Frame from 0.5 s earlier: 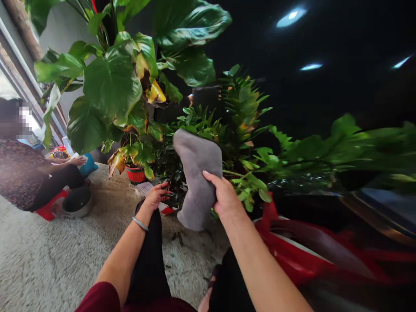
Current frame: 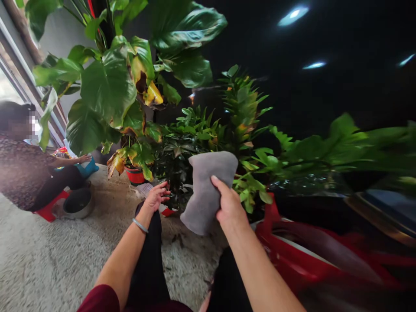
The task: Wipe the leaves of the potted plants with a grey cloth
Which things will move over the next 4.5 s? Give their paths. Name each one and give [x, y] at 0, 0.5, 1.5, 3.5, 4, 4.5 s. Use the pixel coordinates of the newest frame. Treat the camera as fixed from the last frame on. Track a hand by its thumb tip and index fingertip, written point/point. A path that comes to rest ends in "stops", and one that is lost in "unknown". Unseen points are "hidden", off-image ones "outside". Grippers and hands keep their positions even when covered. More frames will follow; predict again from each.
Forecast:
grey cloth: [207, 191] [179, 185] [204, 166] [178, 205] [174, 211] [179, 218]
right hand: [208, 181]/[210, 182] [177, 178]/[178, 179] [200, 167]/[204, 166] [173, 190]/[177, 190] [169, 199]/[172, 198] [178, 201]/[180, 201]

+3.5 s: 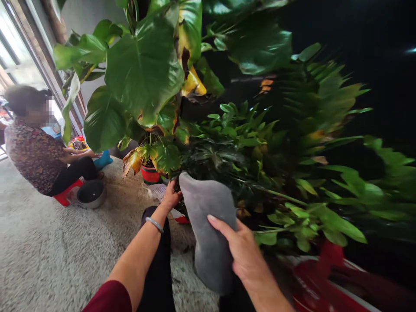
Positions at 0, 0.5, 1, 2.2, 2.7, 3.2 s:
grey cloth: [211, 231] [202, 236] [211, 248] [193, 183] [203, 191] [228, 211]
right hand: [207, 211]/[209, 208] [198, 219]/[200, 216] [211, 225]/[211, 223] [189, 185]/[190, 179] [198, 185]/[200, 180] [226, 206]/[227, 199]

